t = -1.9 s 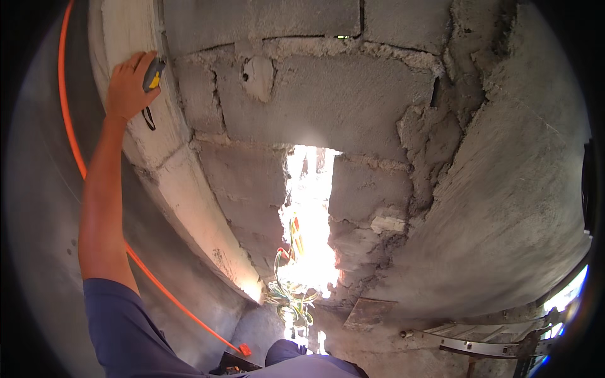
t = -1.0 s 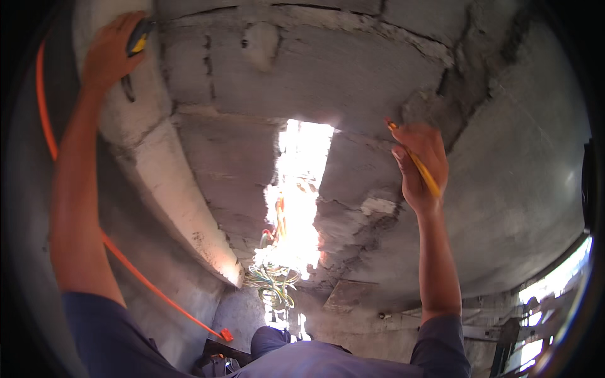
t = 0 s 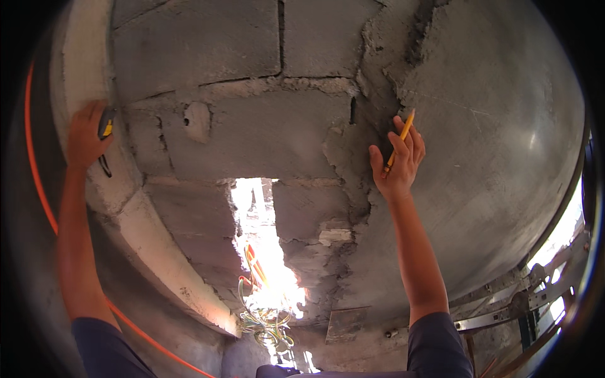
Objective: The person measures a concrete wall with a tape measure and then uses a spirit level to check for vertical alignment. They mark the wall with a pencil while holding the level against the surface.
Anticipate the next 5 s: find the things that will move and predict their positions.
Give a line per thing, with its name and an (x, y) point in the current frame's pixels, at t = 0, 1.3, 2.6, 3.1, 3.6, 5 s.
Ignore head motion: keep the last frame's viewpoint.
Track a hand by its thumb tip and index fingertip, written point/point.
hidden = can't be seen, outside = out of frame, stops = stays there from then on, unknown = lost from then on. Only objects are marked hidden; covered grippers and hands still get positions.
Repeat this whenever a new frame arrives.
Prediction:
yellow and black tape measure: (106, 124) (313, 309) (461, 107) (456, 109) (451, 120) outside
yellow pencil: (400, 142) (325, 271) (467, 84) (469, 82) (463, 88) outside
left hand: (101, 134)/(102, 100) (303, 309)/(302, 289) (113, 102)/(116, 97) (119, 100)/(122, 95) (120, 97)/(124, 91) (528, 339)/(530, 327)
right hand: (373, 143)/(389, 133) (304, 326)/(310, 292) (463, 126)/(457, 88) (470, 122)/(461, 86) (465, 133)/(455, 91) outside

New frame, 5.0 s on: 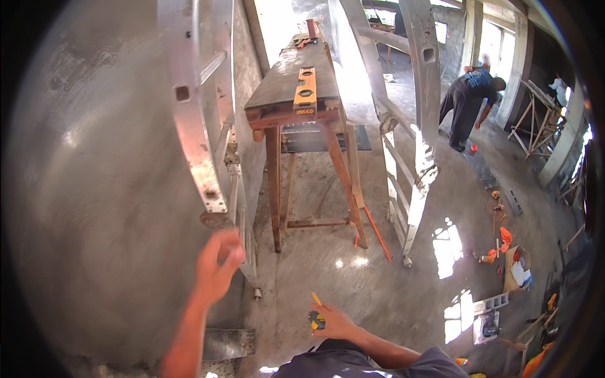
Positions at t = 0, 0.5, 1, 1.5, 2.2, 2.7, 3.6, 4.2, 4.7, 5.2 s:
yellow and black tape measure: (317, 320) (376, 290) (337, 96) hidden hidden hidden hidden hidden hidden hidden
yellow pencil: (318, 301) (385, 272) hidden hidden hidden hidden hidden hidden hidden hidden
orange spirit level: (305, 89) (308, 82) (288, 299) outside hidden hidden hidden hidden hidden hidden
left hand: (241, 254)/(234, 235) (321, 99)/(299, 87) (288, 343)/(273, 323) outside unknown
right hand: (314, 333)/(312, 305) (367, 298)/(380, 275) (330, 112)/(333, 80) (280, 134)/(279, 110) (271, 335)/(272, 330) (227, 338)/(230, 337) unknown

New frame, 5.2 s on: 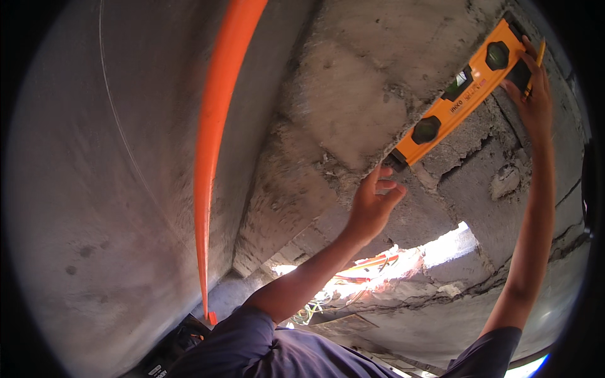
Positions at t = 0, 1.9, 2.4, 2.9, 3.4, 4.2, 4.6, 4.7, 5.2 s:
yellow pencil: (536, 66) (523, 65) (520, 54) (522, 53) (518, 52) (530, 54) stops
orange spirit level: (463, 94) (452, 89) stops
left hand: (399, 190)/(380, 161) (385, 170)/(375, 150) (388, 180)/(378, 150) (386, 181)/(380, 151) (382, 178)/(379, 151) stops
right hand: (506, 77)/(517, 49) (494, 77)/(514, 45) (490, 73)/(511, 38) (489, 68)/(508, 37) (487, 71)/(506, 40) (490, 62)/(517, 39) (487, 66)/(517, 37) (487, 69)/(516, 38) (486, 72)/(516, 36)

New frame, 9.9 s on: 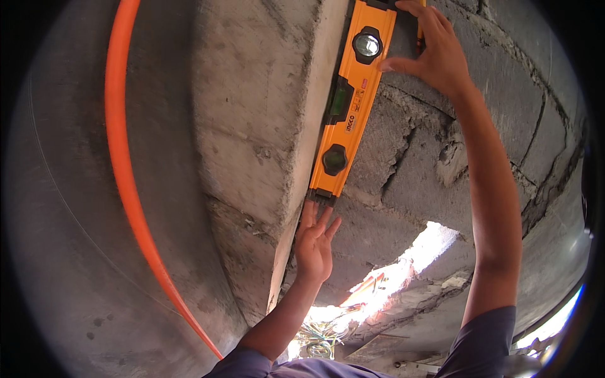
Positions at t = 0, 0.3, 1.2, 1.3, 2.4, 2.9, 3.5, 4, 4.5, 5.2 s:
yellow pencil: (422, 15) (421, 10) (421, 10) (420, 11) (421, 11) (421, 11) (429, 7) (434, 4) (433, 9) (430, 10)
left hand: (319, 222)/(311, 197) (322, 225)/(308, 199) (330, 226)/(307, 200) (330, 226)/(307, 199) (332, 228)/(308, 197) (331, 223)/(308, 198) (333, 204)/(319, 183) (336, 203)/(320, 185) (335, 202)/(319, 185) (332, 198)/(319, 186)
right hand: (384, 67)/(402, 5) (384, 65)/(397, 4) (382, 65)/(400, 3) (383, 67)/(400, 5) (381, 66)/(400, 5) (386, 65)/(396, 4) (388, 60)/outside stops

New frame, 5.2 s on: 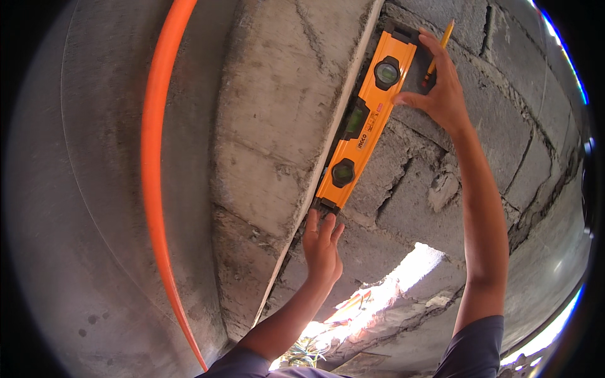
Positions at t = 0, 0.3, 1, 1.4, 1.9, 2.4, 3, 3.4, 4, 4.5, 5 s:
yellow pencil: (439, 52) (439, 52) (437, 51) (433, 43) (458, 87) (356, 194) (355, 204) (362, 206) stops
left hand: (330, 216)/(316, 204) (333, 208)/(319, 207) (339, 211)/(333, 193) (341, 192)/(348, 171) (346, 162)/(359, 135) (343, 168)/(362, 133) (395, 46)/(398, 35) (401, 43)/(395, 42) (408, 42)/(405, 38) stops
right hand: (396, 99)/(420, 37) (396, 97)/(420, 37) (395, 96)/(418, 37) (388, 98)/(414, 36) (398, 113)/(441, 74) (324, 212)/(342, 188) (323, 214)/(343, 192) (328, 214)/(346, 196) stops

